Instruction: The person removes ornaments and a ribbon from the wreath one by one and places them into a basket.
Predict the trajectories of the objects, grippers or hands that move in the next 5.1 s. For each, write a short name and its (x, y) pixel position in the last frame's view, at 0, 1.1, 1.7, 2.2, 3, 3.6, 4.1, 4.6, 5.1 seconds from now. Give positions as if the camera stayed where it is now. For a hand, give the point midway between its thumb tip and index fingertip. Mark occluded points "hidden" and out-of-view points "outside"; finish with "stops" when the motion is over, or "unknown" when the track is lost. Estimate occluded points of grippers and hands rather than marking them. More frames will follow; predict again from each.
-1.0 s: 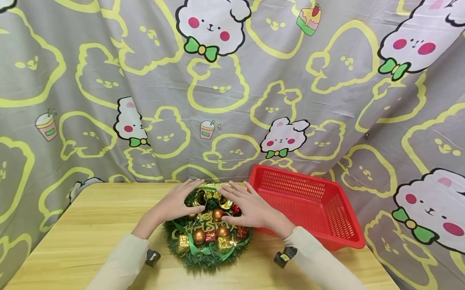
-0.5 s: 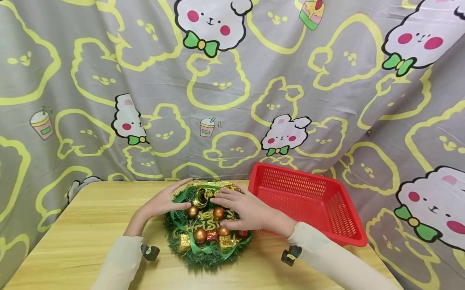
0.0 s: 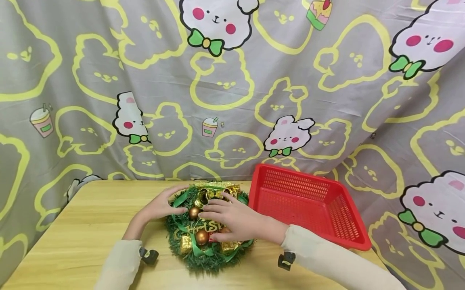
copper-gold ball ornament: (202, 237) (202, 237) (201, 238) (201, 237) (208, 229) (229, 209) (255, 187) (271, 180) (274, 183)
left hand: (187, 198) (178, 208) unknown
right hand: (204, 229) (197, 242) (198, 242) (199, 240) (207, 233) (228, 213) (256, 189) (271, 181) (274, 184)

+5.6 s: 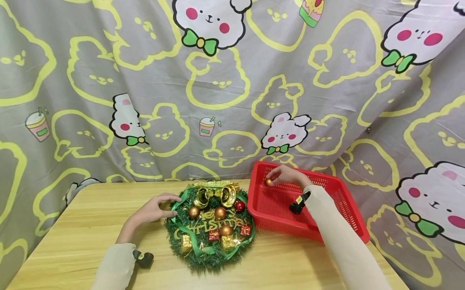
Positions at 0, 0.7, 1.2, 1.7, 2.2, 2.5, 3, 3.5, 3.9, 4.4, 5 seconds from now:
right hand: (269, 183) (266, 186) (266, 188) (267, 189) (267, 187) (269, 188) (270, 188) (263, 180) (242, 186) (224, 213) (220, 232)

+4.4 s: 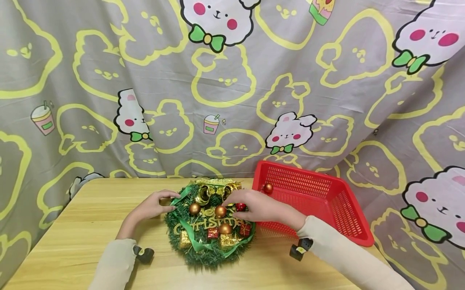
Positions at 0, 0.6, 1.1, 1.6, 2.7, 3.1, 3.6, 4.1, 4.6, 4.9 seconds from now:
copper-gold ball ornament: (225, 229) (225, 229) (225, 230) (226, 229) (229, 225) (232, 220) (234, 215) (238, 207) (248, 196) (257, 188)
right hand: (227, 212) (222, 231) (223, 232) (223, 233) (229, 227) (231, 221) (234, 216) (237, 209) (247, 197) (258, 189)

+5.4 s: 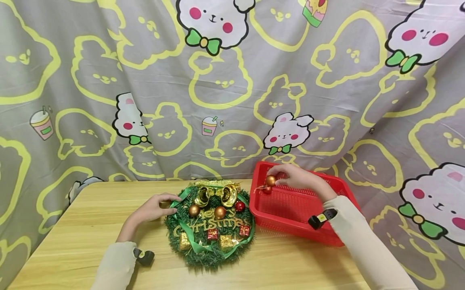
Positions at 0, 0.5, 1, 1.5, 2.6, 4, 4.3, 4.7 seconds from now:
copper-gold ball ornament: (270, 180) (279, 180) (280, 184) (279, 187) (276, 189) stops
right hand: (272, 182) (280, 181) (281, 184) (280, 187) (278, 190) (279, 188) (277, 182) (266, 176)

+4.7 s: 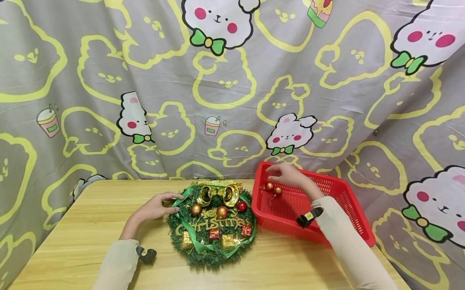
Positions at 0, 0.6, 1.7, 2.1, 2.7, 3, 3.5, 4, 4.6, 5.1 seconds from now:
copper-gold ball ornament: (222, 212) (222, 212) (221, 214) (221, 214) (221, 214) (221, 215) (221, 215) (223, 214) (229, 212) (235, 207)
right hand: (268, 177) (234, 191) (218, 218) (218, 217) (219, 217) (219, 217) (219, 217) (221, 217) (228, 215) (234, 211)

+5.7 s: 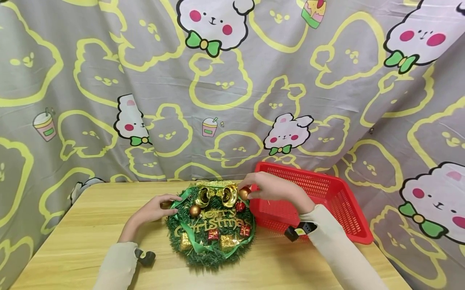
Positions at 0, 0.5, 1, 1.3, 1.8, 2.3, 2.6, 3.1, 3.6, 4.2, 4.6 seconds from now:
copper-gold ball ornament: (244, 193) (258, 183) (273, 178) (279, 178) (285, 184) (285, 188) (284, 190) stops
right hand: (244, 197) (258, 185) (273, 180) (279, 179) (284, 184) (284, 189) stops

